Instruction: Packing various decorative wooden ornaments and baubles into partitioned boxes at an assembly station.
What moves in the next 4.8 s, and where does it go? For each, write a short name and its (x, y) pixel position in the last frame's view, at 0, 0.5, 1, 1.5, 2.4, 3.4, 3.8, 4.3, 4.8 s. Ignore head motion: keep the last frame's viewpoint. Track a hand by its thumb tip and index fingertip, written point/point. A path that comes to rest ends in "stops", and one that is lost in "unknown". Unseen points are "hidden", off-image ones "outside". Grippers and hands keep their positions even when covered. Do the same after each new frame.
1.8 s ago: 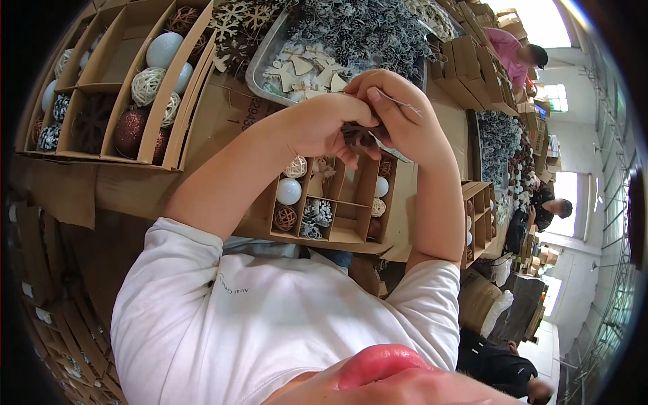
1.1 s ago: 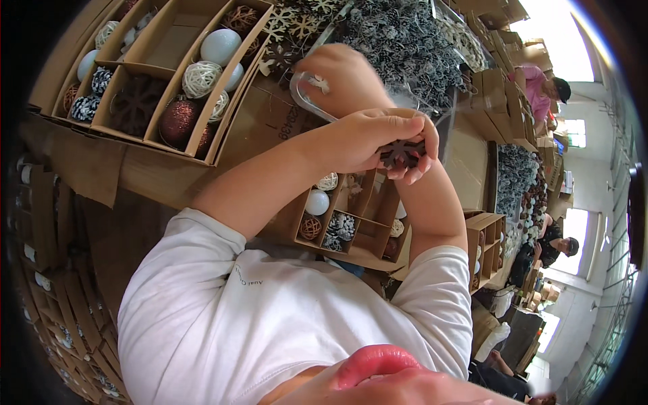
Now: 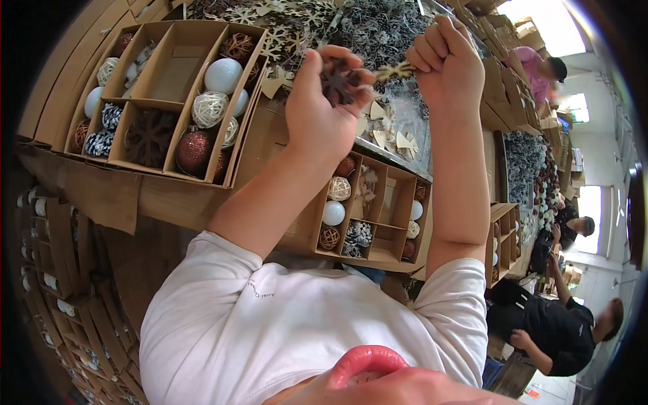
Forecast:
stack of wooden snowflake ornaments: (339, 82) (372, 100) (384, 97) (407, 141) (416, 155) (390, 123) (359, 96) (382, 121) (408, 170)
wooden snowflake ornament with string: (393, 71) (377, 99) hidden hidden hidden hidden hidden hidden hidden
wooden snowflake ornament with string: hidden hidden hidden hidden hidden hidden (324, 28) (401, 162) hidden
pale wooden angel ornament: (275, 86) (275, 86) (275, 86) (275, 86) (306, 19) hidden hidden hidden hidden
left hand: (307, 50)/(345, 56) (363, 61)/(381, 72) (399, 99)/(406, 100) (430, 146)/(442, 146) (441, 172)/(448, 172) (409, 113)/(423, 116) (341, 71)/(361, 66) (378, 93)/(389, 91) (420, 133)/(429, 150)
right hand: (443, 20)/(440, 29) (411, 40)/(402, 38) (402, 34)/(396, 35) (315, 54)/(317, 47) (341, 26)/(340, 21) (295, 48)/(300, 47) outside/(359, 3) (436, 101)/(422, 105) (428, 112)/(430, 107)

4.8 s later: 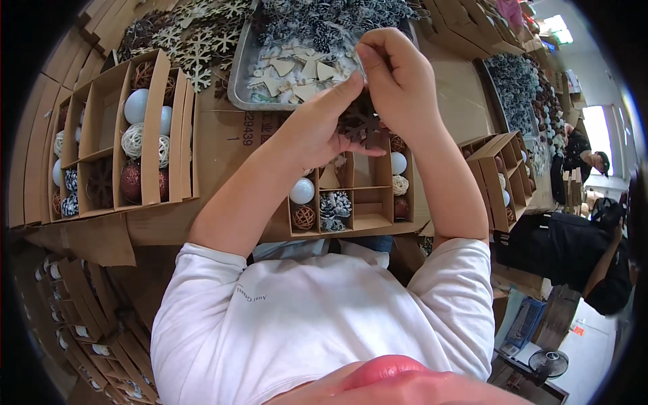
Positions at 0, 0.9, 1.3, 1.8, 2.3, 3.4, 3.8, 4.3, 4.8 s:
stack of wooden snowflake ornaments: (359, 122) (339, 136) (333, 132) (340, 123) (350, 107) (346, 102) (358, 108) (345, 104) (376, 156)
left hand: (355, 76)/(380, 92) (355, 147)/(357, 127) (329, 143)/(337, 120) (339, 133)/(349, 113) (355, 123)/(353, 99) (356, 108)/(359, 89) (356, 114)/(363, 95) (342, 107)/(355, 89) (350, 151)/(380, 152)
right hand: (358, 51)/(360, 45) (350, 149)/(318, 105) (354, 136)/(360, 129) (364, 127)/(369, 124) (402, 129)/(368, 99) (388, 104)/(379, 89) (415, 114)/(401, 113) (382, 119)/(382, 118) (382, 125)/(372, 125)

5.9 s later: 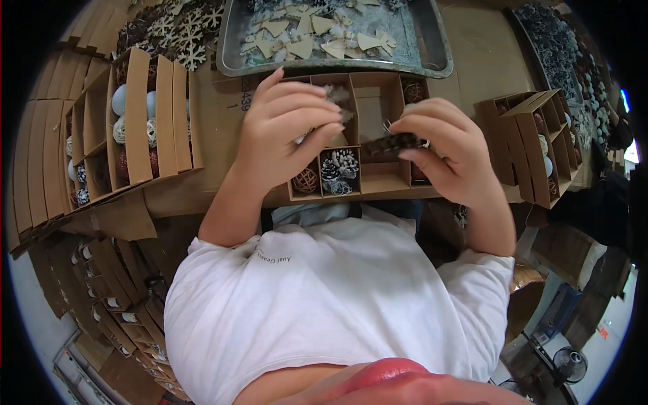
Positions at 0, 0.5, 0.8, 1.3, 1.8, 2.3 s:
stack of wooden snowflake ornaments: (393, 145) (381, 167) (375, 177) (375, 175) (377, 165) (380, 155)
left hand: (328, 124)/(330, 118) (310, 152)/(317, 144) (311, 151)/(319, 145) (309, 147)/(315, 142) stops
right hand: (399, 156)/(396, 129) (386, 178)/(381, 161) (391, 178)/(374, 146) (387, 182)/(372, 166) (350, 200)/(353, 142) (372, 191)/(377, 167)

